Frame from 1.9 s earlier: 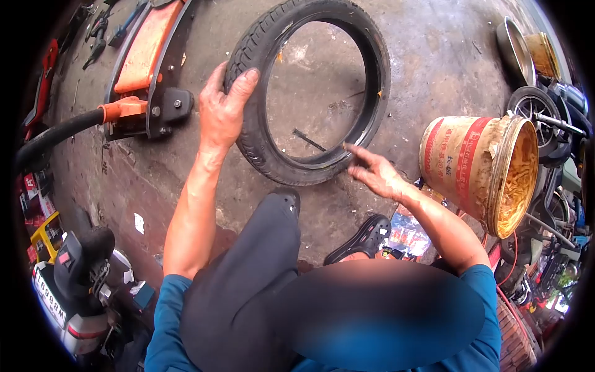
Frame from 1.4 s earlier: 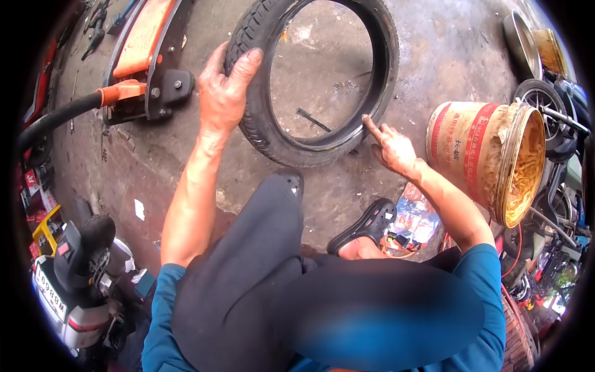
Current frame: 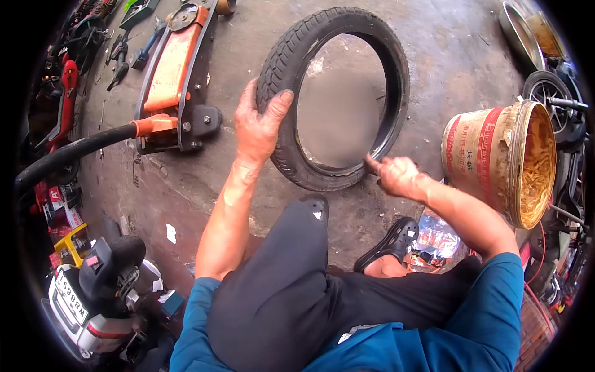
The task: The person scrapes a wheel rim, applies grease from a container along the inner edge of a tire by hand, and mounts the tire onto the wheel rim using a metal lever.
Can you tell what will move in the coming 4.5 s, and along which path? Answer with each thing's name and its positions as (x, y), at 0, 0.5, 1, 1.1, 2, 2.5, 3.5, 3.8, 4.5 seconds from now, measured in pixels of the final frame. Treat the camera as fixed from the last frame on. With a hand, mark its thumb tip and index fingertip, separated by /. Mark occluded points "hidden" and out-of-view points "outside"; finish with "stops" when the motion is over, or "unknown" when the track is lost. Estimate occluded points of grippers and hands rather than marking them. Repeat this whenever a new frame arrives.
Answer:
black rubber tire: (333, 98) (339, 95) (340, 93) (341, 93) (347, 104) (345, 108) (346, 94) (347, 94) (353, 92)
left hand: (292, 92)/(268, 76) (296, 92)/(267, 74) (300, 87)/(268, 68) (300, 87)/(268, 69) (306, 91)/(289, 72) (307, 93)/(289, 73) (278, 83)/(269, 72) (280, 80)/(267, 69) (291, 85)/(269, 67)
right hand: (386, 178)/(369, 146) (418, 92)/(397, 72) (420, 73)/(401, 75) (427, 57)/(408, 51) (421, 136)/(403, 110) (341, 219)/(345, 177) (305, 152)/(292, 156) (323, 122)/(335, 77) (365, 83)/(359, 40)

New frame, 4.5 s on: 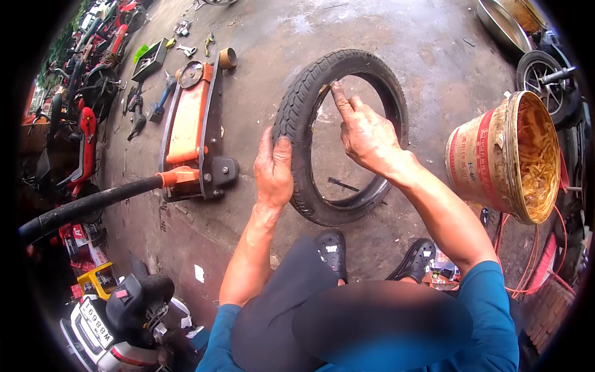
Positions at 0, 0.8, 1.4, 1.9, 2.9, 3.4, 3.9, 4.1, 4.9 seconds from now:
black rubber tire: (341, 136) (418, 134) (422, 124) (372, 137) (344, 143) (337, 144) stops
left hand: (286, 140)/(269, 125) (335, 136)/(389, 92) (371, 153)/(405, 126) (330, 127)/(298, 96) (291, 119)/(278, 116) (286, 118)/(277, 119) (283, 114)/(278, 121) (277, 111)/(277, 122) (279, 110)/(277, 118)
right hand: (351, 125)/(340, 87) (487, 169)/(488, 170) (506, 161)/(500, 156) unknown

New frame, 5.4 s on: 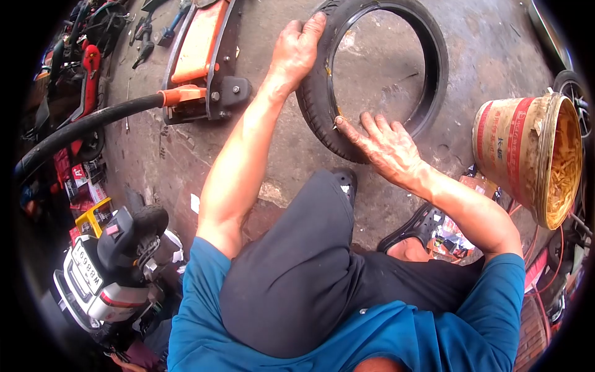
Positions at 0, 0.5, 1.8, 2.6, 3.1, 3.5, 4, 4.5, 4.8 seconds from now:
left hand: (322, 15)/(312, 31) (319, 19)/(310, 35) (320, 16)/(318, 27) (313, 17)/(314, 27) (313, 16)/(315, 25) (327, 21)/(314, 31) stops
right hand: (369, 144)/(342, 120) (360, 171)/(350, 129) (419, 151)/(436, 121) (385, 190)/(379, 150) (411, 174)/(406, 137) (431, 142)/(440, 109) (429, 125)/(442, 102) (455, 102)/(432, 108) (459, 97)/(438, 99)

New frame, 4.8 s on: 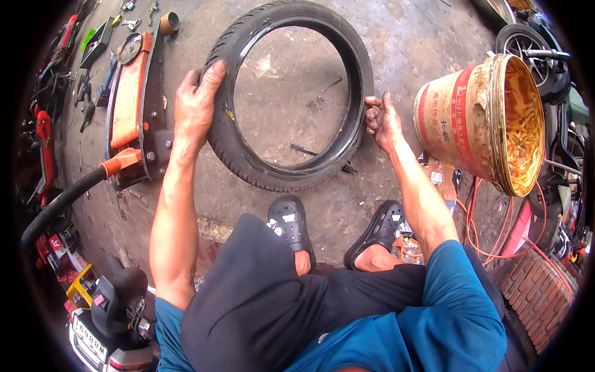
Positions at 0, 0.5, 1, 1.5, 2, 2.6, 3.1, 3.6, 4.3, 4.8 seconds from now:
black rubber tire: (288, 96) (296, 92) (320, 81) (319, 74) (285, 100) stops
left hand: (218, 64)/(215, 73) (213, 68)/(212, 72) (236, 43)/(221, 47) (243, 41)/(229, 43) (209, 89)/(209, 92) (206, 98)/(205, 100) (206, 89)/(201, 92) (205, 89)/(205, 93) (209, 84)/(206, 89) (212, 83)/(208, 87)
right hand: (387, 92)/(366, 100) (365, 145)/(371, 113) (485, 136)/(484, 138) (518, 123)/(513, 122) (344, 58)/(340, 36) (299, 57)/(316, 32) (250, 101)/(235, 56) (337, 96)/(345, 70) (354, 120)/(364, 89) (352, 98)/(361, 65)

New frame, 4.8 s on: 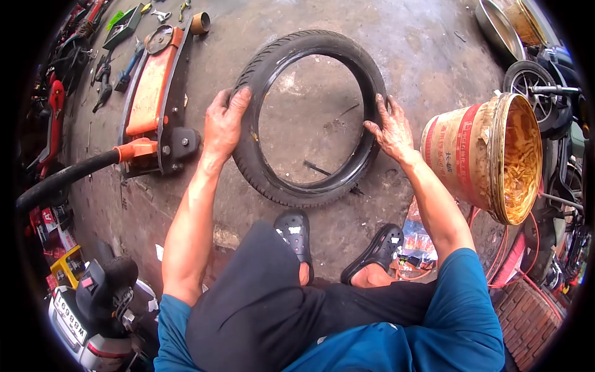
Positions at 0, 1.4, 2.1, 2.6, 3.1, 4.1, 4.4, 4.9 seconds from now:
left hand: (249, 91)/(239, 94) (239, 85)/(237, 93) (242, 81)/(241, 91) (244, 78)/(244, 87) (252, 87)/(245, 93) unknown
right hand: (368, 124)/(380, 95) (326, 93)/(345, 64) (282, 217)/(271, 174) (396, 150)/(387, 121) (360, 204)/(346, 172) unknown

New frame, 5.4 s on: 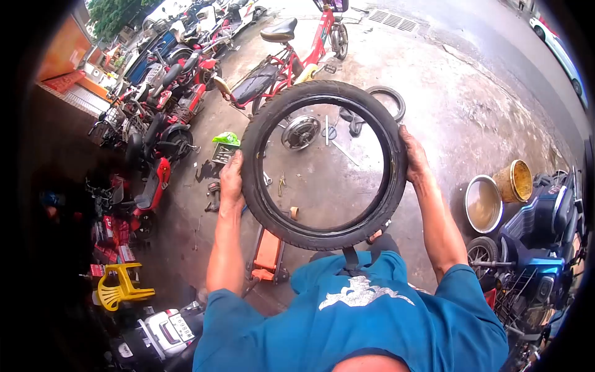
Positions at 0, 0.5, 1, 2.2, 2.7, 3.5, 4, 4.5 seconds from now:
black rubber tire: (324, 166) (297, 110) (275, 92) (267, 80) (267, 78) (277, 80) (270, 79) (272, 74)
left hand: (238, 151)/(250, 150) (226, 123)/(235, 123) (214, 105)/(223, 104) (195, 96)/(199, 98) (193, 98)/(197, 98) (216, 113)/(225, 121) (215, 114)/(225, 119) (210, 106)/(221, 105)
right hand: (403, 125)/(390, 130) (349, 67)/(341, 78) (314, 47)/(309, 58) (307, 47)/(299, 54) (304, 44)/(295, 49) (298, 38)/(292, 44) (297, 38)/(292, 44) (301, 36)/(295, 43)

